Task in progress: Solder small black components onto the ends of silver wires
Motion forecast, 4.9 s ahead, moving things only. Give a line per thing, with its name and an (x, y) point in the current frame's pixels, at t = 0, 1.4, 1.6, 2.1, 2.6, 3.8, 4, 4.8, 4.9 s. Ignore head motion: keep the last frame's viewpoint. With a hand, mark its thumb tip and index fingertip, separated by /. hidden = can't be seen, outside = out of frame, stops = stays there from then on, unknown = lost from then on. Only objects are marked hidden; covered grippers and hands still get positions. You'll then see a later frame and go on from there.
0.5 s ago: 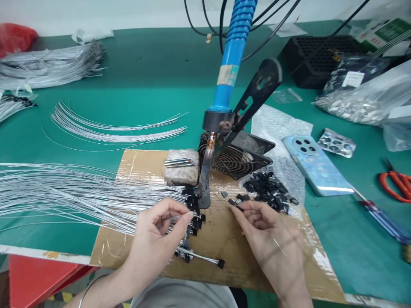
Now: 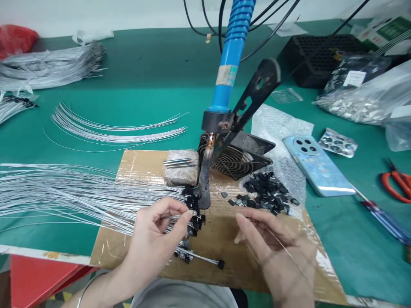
thin solder wire: (284, 249) (254, 264) (245, 248) (238, 241) (241, 234) (242, 235) (241, 236) (240, 238) (239, 238)
small black component: hidden (204, 217) (204, 214) (202, 201) (203, 196) stops
silver wire lead: (132, 210) (138, 209) (138, 208) (138, 199) stops
left hand: (189, 213)/(189, 220) (196, 214)/(196, 223) (194, 211)/(195, 219) (193, 201)/(194, 207) (193, 194)/(195, 200) stops
right hand: (236, 217)/(236, 214) (221, 215)/(203, 207) (231, 217)/(222, 206) (215, 217)/(220, 231) (216, 207)/(222, 223) (218, 210)/(224, 224) (215, 208)/(221, 223) (213, 214)/(220, 226) (213, 214)/(220, 225)

